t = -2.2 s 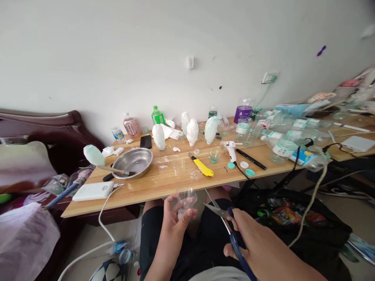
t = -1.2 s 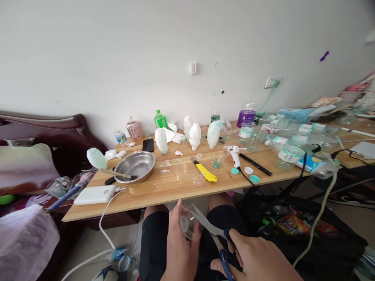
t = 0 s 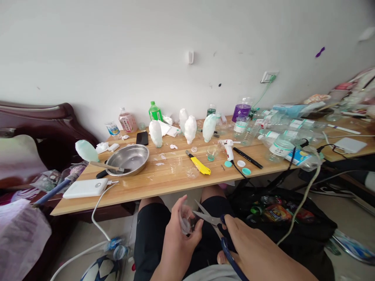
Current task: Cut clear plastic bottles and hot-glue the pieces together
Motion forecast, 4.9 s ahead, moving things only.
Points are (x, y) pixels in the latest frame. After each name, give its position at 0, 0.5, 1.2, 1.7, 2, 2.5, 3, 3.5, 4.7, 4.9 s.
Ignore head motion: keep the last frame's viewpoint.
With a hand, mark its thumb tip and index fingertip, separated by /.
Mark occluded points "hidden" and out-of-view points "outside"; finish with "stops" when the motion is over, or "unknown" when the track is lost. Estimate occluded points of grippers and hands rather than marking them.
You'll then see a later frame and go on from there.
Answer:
blue-handled scissors: (220, 229) (219, 229) (223, 226) (226, 235) (223, 233) (224, 234) (221, 227) (224, 231) (233, 214) (229, 224)
cut-off clear bottle top: (186, 219) (185, 216) (190, 218) (194, 231) (189, 235) (189, 237) (195, 229) (200, 238) (190, 217) (185, 213)
left hand: (198, 220)/(185, 197) (200, 219)/(185, 203) (203, 233)/(195, 207) (204, 249)/(204, 229) (188, 256)/(205, 232) outside/(198, 215) (198, 227)/(193, 219) (202, 248)/(203, 236) (205, 229)/(191, 207) (199, 222)/(186, 200)
right hand: (226, 248)/(224, 235) (221, 242)/(229, 241) (225, 240)/(233, 236) (227, 247)/(237, 242) (241, 250)/(236, 246) (233, 249)/(235, 245) (233, 246)/(225, 231) (238, 248)/(234, 237) (232, 229)/(241, 228) (236, 242)/(236, 234)

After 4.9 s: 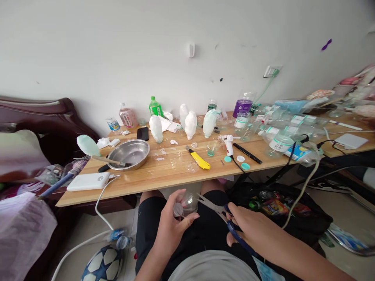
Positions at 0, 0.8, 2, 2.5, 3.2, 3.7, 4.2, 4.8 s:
blue-handled scissors: (226, 215) (219, 216) (215, 162) (218, 164) stops
cut-off clear bottle top: (185, 205) (188, 209) (164, 171) (196, 165) (192, 161) (189, 167) (190, 167) (188, 180)
ribbed clear bottle body section: (176, 160) (176, 160) (176, 160) (176, 160) (176, 166) (178, 174) (178, 174) (180, 186)
left hand: (197, 213)/(186, 192) (203, 218)/(192, 200) (165, 171)/(158, 164) (178, 170)/(165, 157) (183, 175)/(178, 154) (188, 181)/(184, 163) (188, 180)/(183, 164) (190, 200)/(185, 172)
right hand: (233, 231)/(233, 224) (220, 231)/(228, 226) (220, 164)/(220, 164) (191, 170)/(187, 160) (187, 162)/(186, 161) (186, 164)/(183, 165) (186, 167)/(182, 166) (183, 184)/(179, 179)

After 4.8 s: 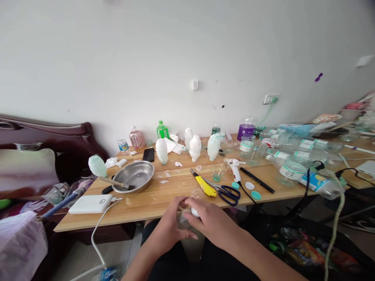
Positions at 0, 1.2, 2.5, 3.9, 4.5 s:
cut-off clear bottle top: (191, 211) hidden (185, 161) stops
ribbed clear bottle body section: (183, 216) (171, 189) (189, 195) (190, 218) (191, 224)
left hand: (194, 235)/(189, 200) (173, 192)/(167, 180) (182, 203)/(181, 184) (192, 226)/(202, 202) (199, 258)/(188, 210)

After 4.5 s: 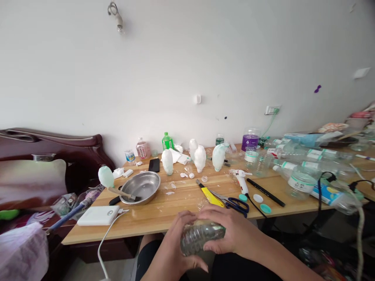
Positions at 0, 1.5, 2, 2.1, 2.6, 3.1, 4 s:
ribbed clear bottle body section: (201, 236) (207, 241) (199, 235) (200, 235) (200, 234) (203, 237) (185, 194)
left hand: (211, 273)/(198, 221) (202, 276)/(208, 249) (196, 227)/(195, 219) (200, 235)/(197, 222) (207, 245)/(197, 223) (207, 250)/(203, 229) (187, 196)/(179, 182)
right hand: (206, 255)/(196, 219) (212, 270)/(196, 227) (203, 254)/(195, 221) (205, 256)/(197, 223) (208, 251)/(201, 219) (210, 252)/(201, 221) (215, 179)/(218, 169)

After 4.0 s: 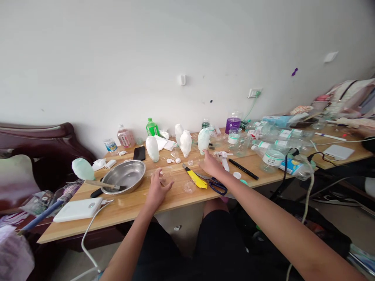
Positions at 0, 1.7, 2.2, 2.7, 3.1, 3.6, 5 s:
yellow utility knife: (196, 179) (196, 179) (196, 179) (196, 179) (196, 179) (196, 179) (208, 177)
clear bottle with blue lemon label: (294, 167) hidden hidden (194, 232) (184, 236) (179, 248) (164, 256)
left hand: (172, 181)/(164, 169) (169, 198)/(170, 183) (169, 205)/(169, 191) (196, 246)/(188, 209) (175, 221)/(180, 211) (179, 243)/(175, 209) (161, 224)/(158, 208)

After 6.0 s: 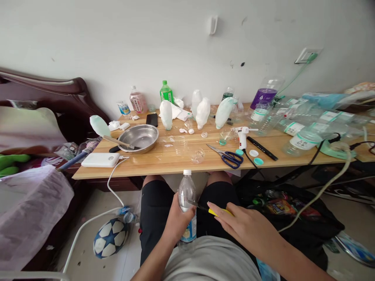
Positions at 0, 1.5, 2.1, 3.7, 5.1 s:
blue-handled scissors: (227, 156) (227, 156) (227, 156) (227, 156) (217, 195)
yellow utility knife: (214, 211) (219, 219) (217, 214) (210, 155) (215, 155)
clear bottle with blue lemon label: (187, 208) (189, 213) (189, 211) hidden (160, 167)
left hand: (193, 206)/(188, 193) (198, 220)/(194, 213) (198, 221)/(193, 212) unknown
right hand: (221, 218)/(209, 204) (239, 224)/(215, 214) (225, 221)/(210, 208) (220, 154)/(221, 151) (214, 209)/(212, 203)

